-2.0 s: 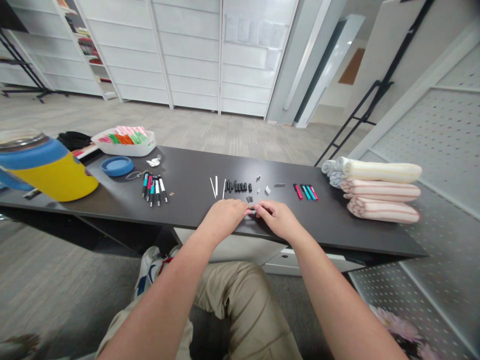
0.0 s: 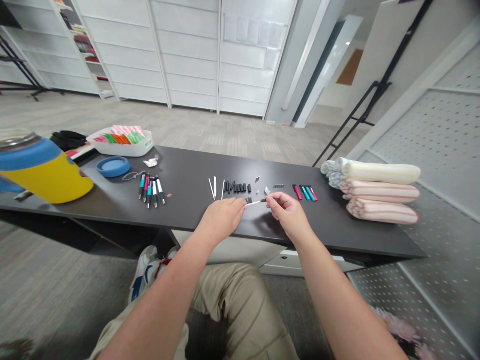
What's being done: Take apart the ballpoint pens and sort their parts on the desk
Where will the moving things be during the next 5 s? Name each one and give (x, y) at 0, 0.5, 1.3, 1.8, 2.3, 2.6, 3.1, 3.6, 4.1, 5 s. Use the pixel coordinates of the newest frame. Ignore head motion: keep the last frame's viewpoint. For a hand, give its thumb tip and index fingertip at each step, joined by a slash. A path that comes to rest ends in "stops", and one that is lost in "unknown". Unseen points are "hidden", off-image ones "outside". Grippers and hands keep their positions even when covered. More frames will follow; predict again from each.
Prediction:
red pen barrel: hidden hidden (234, 209) (232, 204) (229, 203) (228, 202) (233, 204) (231, 201) (225, 199) (225, 198)
white ink refill: (253, 203) (253, 202) (252, 203) (245, 196) (241, 191) (240, 191) (245, 195) (243, 192) (236, 185) (234, 186)
small metal pen spring: hidden hidden (260, 201) (239, 210) (239, 210) (239, 210) (241, 211) (245, 206) stops
left hand: (244, 209)/(243, 210) (242, 207)/(242, 209) (244, 207)/(246, 209) (239, 202)/(240, 205) (237, 199)/(239, 202) (236, 198)/(238, 202) (240, 201)/(241, 204) (238, 199)/(240, 203) (232, 195)/(233, 198) (230, 195)/(231, 199)
right hand: (268, 200)/(265, 202) (274, 195)/(272, 196) (260, 205)/(259, 204) (259, 205)/(260, 206) (255, 212)/(247, 210) (256, 214)/(248, 216) (254, 217)/(241, 213) (255, 215)/(250, 215) (251, 212)/(249, 213) (250, 211)/(253, 217)

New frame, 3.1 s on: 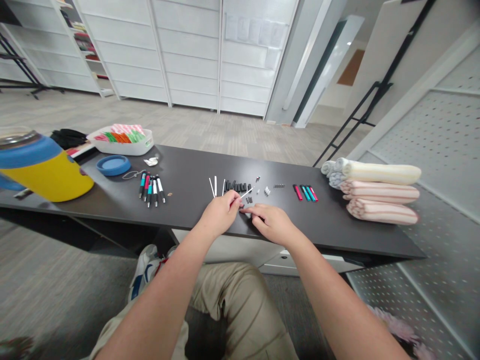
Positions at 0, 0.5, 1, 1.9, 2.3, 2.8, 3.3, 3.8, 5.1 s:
red pen barrel: (233, 203) (231, 201) (225, 198) (225, 197) (228, 199) stops
white ink refill: (245, 194) (243, 192) (236, 185) (234, 185) (238, 188) stops
left hand: (240, 200)/(241, 204) (238, 199)/(240, 203) (232, 194)/(234, 198) (230, 194)/(232, 198) (233, 196)/(234, 200) stops
right hand: (255, 216)/(241, 212) (255, 214)/(250, 215) (252, 212)/(249, 212) (251, 211)/(253, 216) stops

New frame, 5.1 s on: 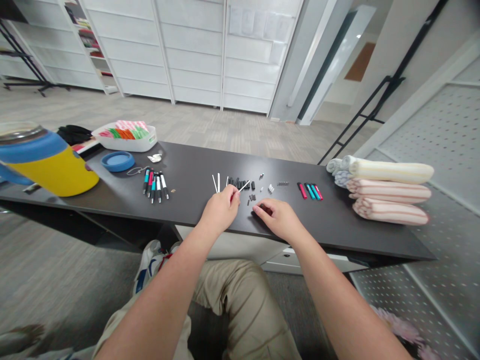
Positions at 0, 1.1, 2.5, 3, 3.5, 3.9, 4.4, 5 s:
red pen barrel: (233, 197) (240, 203) (221, 190) (214, 185) (206, 179) (224, 181) stops
white ink refill: (243, 187) (259, 198) (238, 196) (224, 187) stops
black pen grip section: hidden hidden hidden hidden hidden hidden (259, 227) (264, 204)
left hand: (238, 194)/(239, 199) (247, 201)/(248, 205) (232, 185)/(234, 191) (197, 178)/(203, 179) (210, 180)/(215, 181) (226, 183)/(230, 184) stops
right hand: (254, 209)/(255, 214) (272, 195)/(271, 201) (238, 210)/(241, 216) (218, 195)/(222, 200) (226, 199)/(230, 206) (237, 203)/(243, 211) (247, 226)/(257, 234) (259, 203)/(260, 201)

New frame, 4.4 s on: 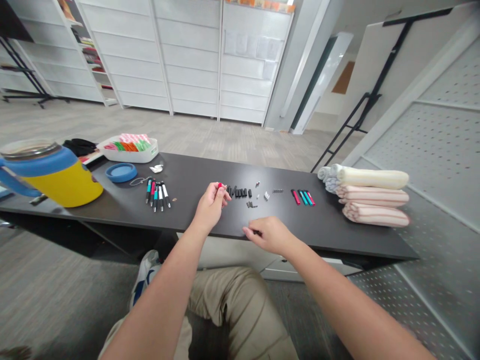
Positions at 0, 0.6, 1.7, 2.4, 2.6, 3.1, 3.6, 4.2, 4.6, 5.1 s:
red pen barrel: (220, 187) (222, 188) (227, 190) (238, 198) (241, 200) (239, 200) stops
black pen grip section: (257, 232) (261, 210) (262, 205) (254, 208) (255, 209) (252, 207) stops
left hand: (224, 188)/(226, 190) (226, 190)/(228, 192) (230, 192)/(231, 196) (245, 196)/(241, 199) (247, 197)/(242, 199) (245, 196)/(240, 198) (247, 200)/(243, 201) stops
right hand: (245, 231)/(255, 239) (256, 210)/(257, 207) (254, 202)/(257, 205) (250, 210)/(248, 211) (252, 212)/(248, 211) (249, 212)/(249, 215) stops

